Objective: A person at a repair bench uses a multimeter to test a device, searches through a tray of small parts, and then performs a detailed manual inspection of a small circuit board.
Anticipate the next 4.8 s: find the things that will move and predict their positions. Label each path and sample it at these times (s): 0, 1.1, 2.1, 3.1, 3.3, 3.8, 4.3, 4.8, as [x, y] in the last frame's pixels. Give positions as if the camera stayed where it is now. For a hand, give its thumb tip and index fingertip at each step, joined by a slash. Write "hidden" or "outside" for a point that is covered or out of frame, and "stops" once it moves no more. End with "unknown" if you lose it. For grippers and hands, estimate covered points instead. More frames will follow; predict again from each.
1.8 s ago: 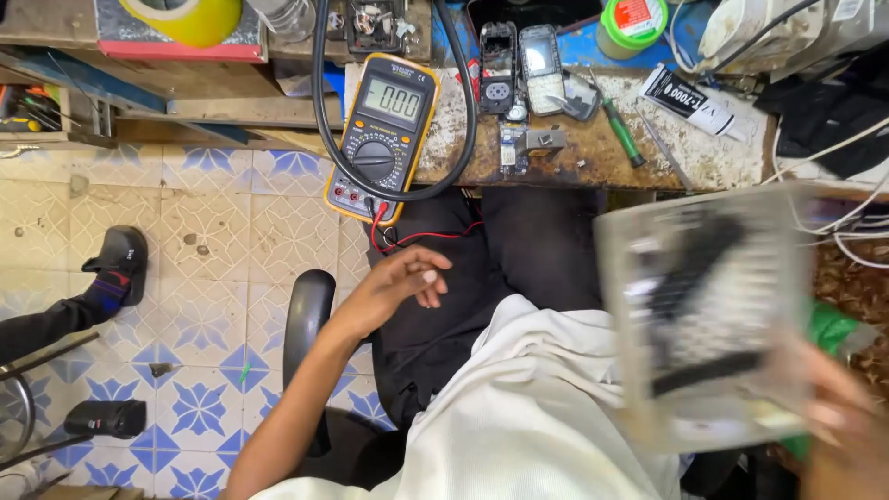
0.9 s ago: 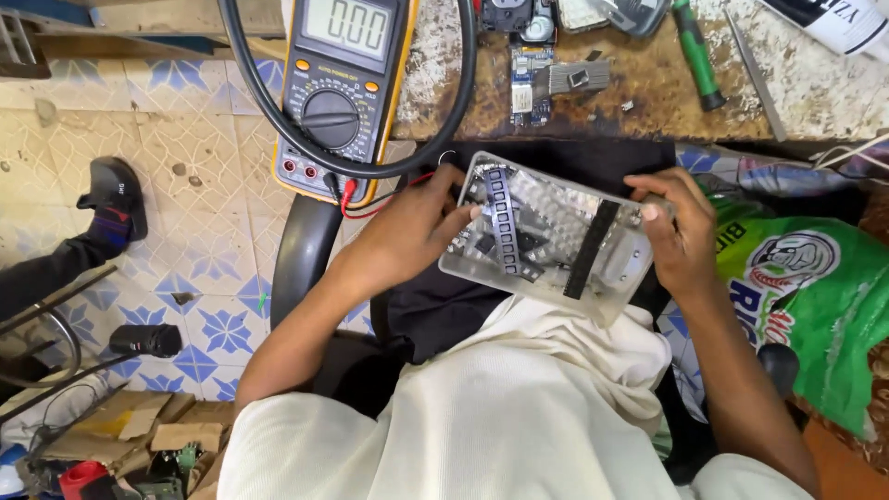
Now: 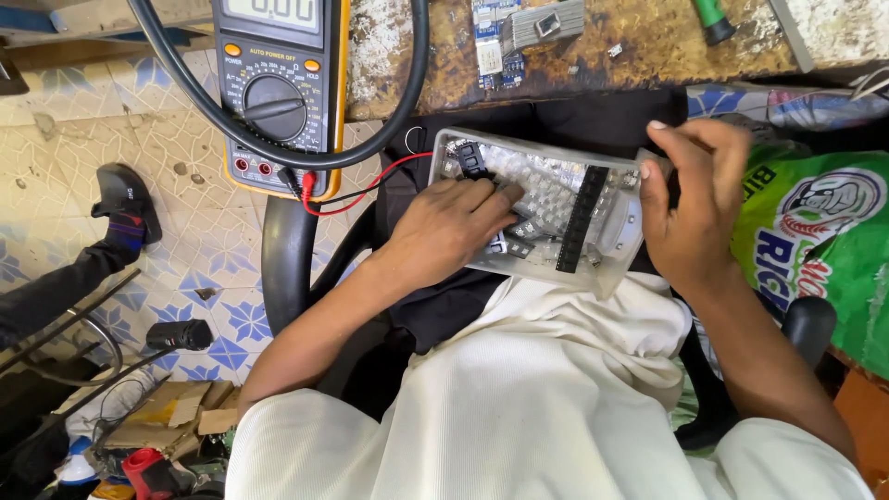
clear plastic parts tray: [539, 211] [534, 221] [540, 213] [530, 212] [529, 212] [526, 215] [525, 217] [527, 224]
black component tape strip: [581, 219] [581, 219] hidden [566, 226] [560, 234] [555, 224] hidden hidden
dark component tape strip with square pockets: [479, 187] [495, 274] [498, 270] [518, 221] [516, 225] [524, 248] hidden hidden
left hand: [515, 216]/[518, 191] [498, 249]/[478, 243] [480, 258]/[474, 264] [493, 203]/[501, 187] [493, 207]/[505, 191] [500, 214]/[514, 192] [502, 219]/[506, 205] [503, 225]/[504, 217]
right hand: [653, 161]/[650, 128] [576, 235]/[546, 233] [539, 235]/[537, 202] [582, 217]/[556, 183] [568, 217]/[543, 181] [571, 215]/[541, 179] [550, 196]/[536, 167] [554, 206]/[553, 198]

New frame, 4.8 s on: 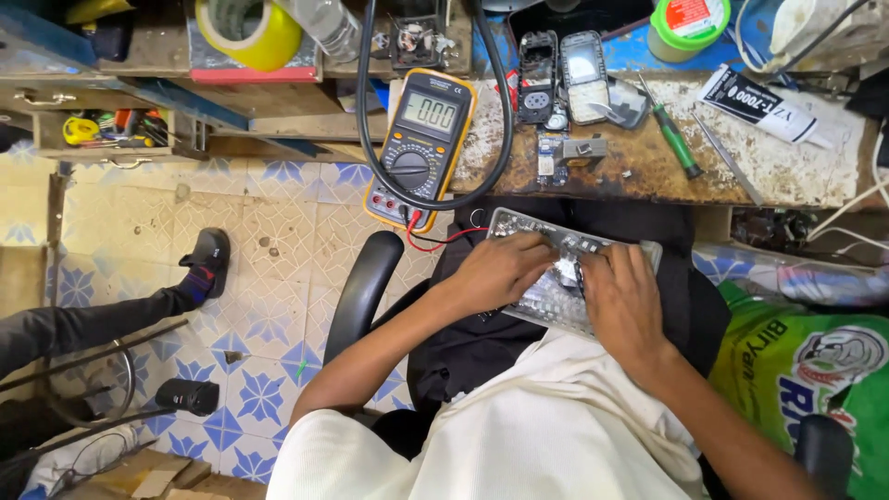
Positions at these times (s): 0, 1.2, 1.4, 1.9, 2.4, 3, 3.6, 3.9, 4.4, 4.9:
left hand: [550, 265]/[550, 264] [516, 217]/[547, 234] [527, 222]/[550, 251] [556, 252]/[556, 277] [569, 276]/[568, 295] [570, 287]/[571, 296] [570, 286]/[595, 296] [570, 274]/[582, 299] [552, 252]/[575, 279] [542, 242]/[552, 274]
right hand: [587, 268]/[587, 263] [571, 281]/[566, 273] [571, 283]/[563, 275] [581, 288]/[577, 270] [582, 288]/[582, 263] [573, 296]/[569, 269] [578, 278]/[579, 268] [578, 277]/[578, 277] [564, 282]/[565, 282] [556, 278]/[553, 282]

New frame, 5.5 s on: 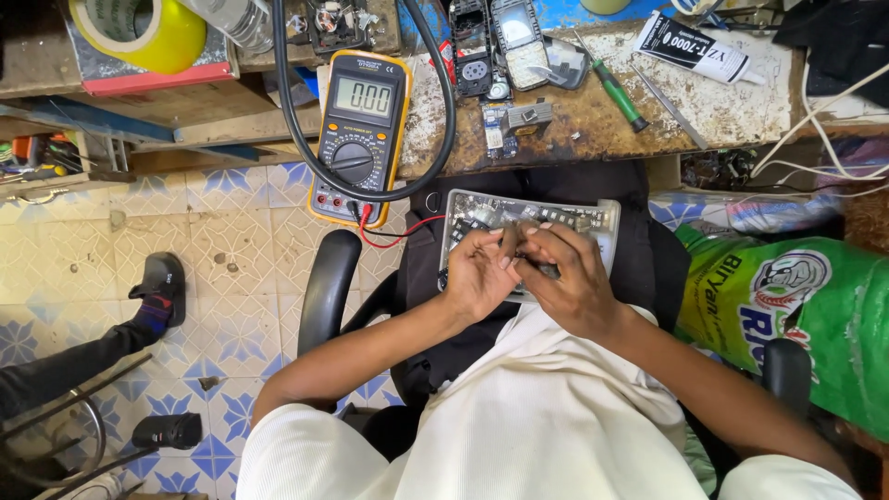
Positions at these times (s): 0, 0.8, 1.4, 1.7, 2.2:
clear plastic parts tray: [528, 247] [528, 247] [534, 262] [567, 257] [600, 261]
black component tape strip: [543, 265] [565, 258] [588, 288] stops
left hand: [498, 227]/[500, 260] [493, 216]/[526, 203] [488, 202]/[495, 242] [522, 262]/[503, 275] [545, 265]/[540, 260]
right hand: [516, 260]/[515, 263] [556, 250]/[554, 243] [602, 242]/[608, 233] [644, 270]/[631, 241] [664, 300]/[654, 254]

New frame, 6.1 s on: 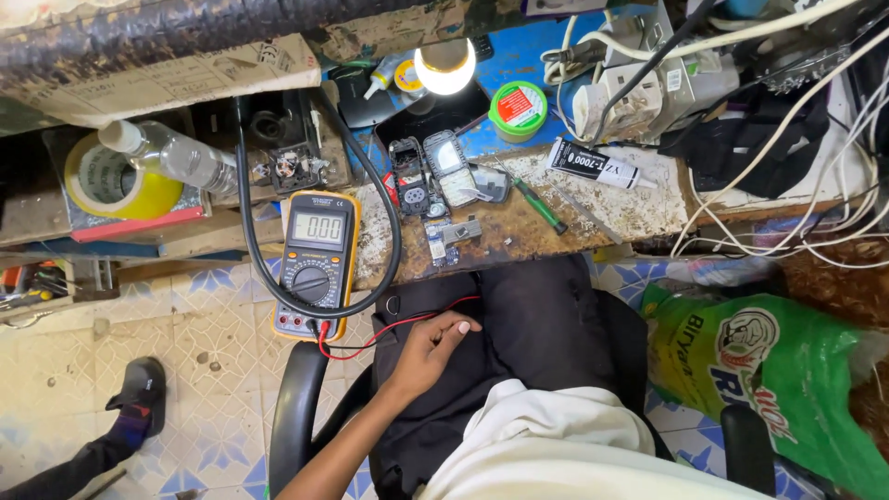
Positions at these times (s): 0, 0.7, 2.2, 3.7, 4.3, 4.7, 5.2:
left hand: [465, 324]/[479, 328] [462, 313]/[472, 324] [447, 328]/[446, 350] [477, 344]/[458, 360] [487, 344]/[482, 368] [489, 346]/[484, 370] [452, 317]/[456, 332]

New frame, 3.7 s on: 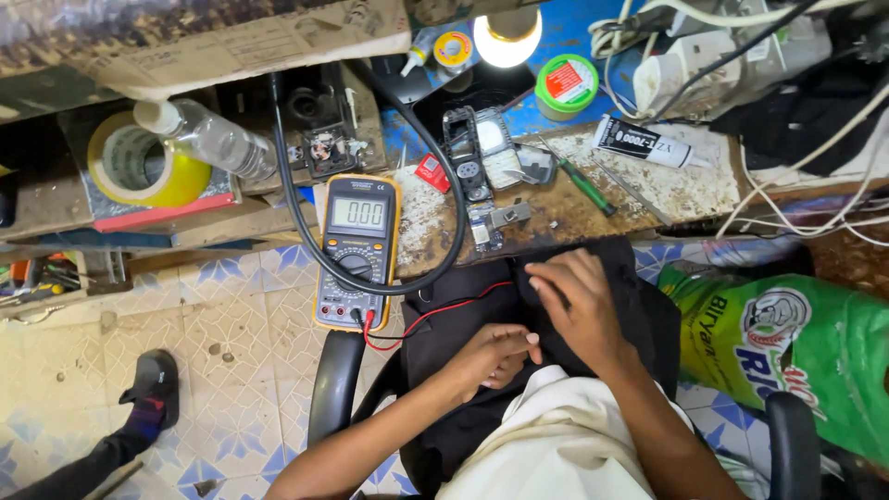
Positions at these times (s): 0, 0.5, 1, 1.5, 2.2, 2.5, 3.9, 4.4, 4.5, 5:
left hand: [534, 338]/[514, 354] [547, 338]/[543, 362] [548, 340]/[544, 364] [504, 311]/[509, 326] [510, 315]/[521, 319] [499, 302]/[525, 312] [479, 301]/[517, 291] [508, 314]/[512, 307] [506, 314]/[510, 305] [508, 319]/[516, 311]
right hand: [533, 279]/[525, 266] [691, 167]/[713, 134] [712, 171]/[709, 139] [625, 184]/[607, 158] outside [157, 57]/[132, 49] [498, 330]/[498, 326] [532, 320]/[526, 303] [550, 322]/[538, 302] [540, 318]/[554, 288]

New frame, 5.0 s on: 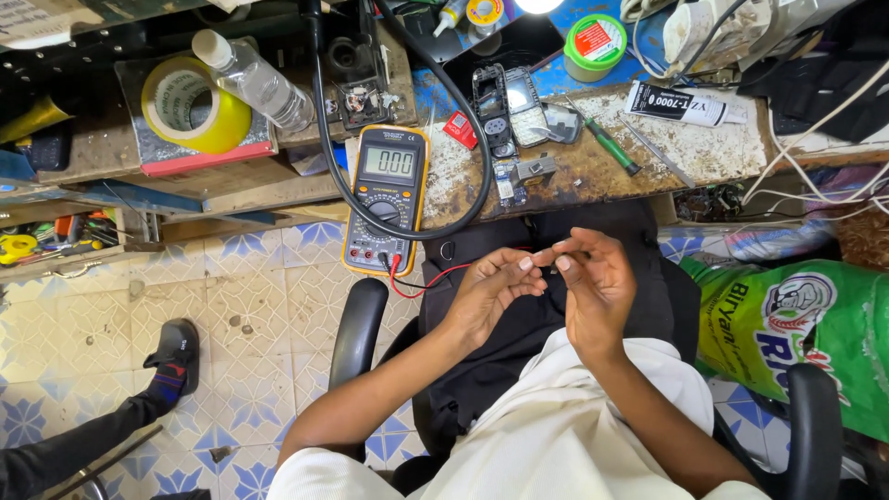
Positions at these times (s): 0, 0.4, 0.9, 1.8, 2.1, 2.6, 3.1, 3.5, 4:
small black electronic part: [553, 267] [546, 261] [541, 252] [532, 257] [535, 255] [539, 261] stops
left hand: [528, 264]/[536, 258] [532, 264]/[537, 259] [520, 251]/[525, 248] [515, 249]/[521, 246] [518, 250]/[525, 246] [526, 256]/[532, 251] stops
right hand: [561, 258]/[575, 229] [553, 255]/[568, 235] [554, 249]/[560, 243] [538, 254]/[531, 248] [547, 254]/[546, 248] [552, 253]/[551, 246] stops

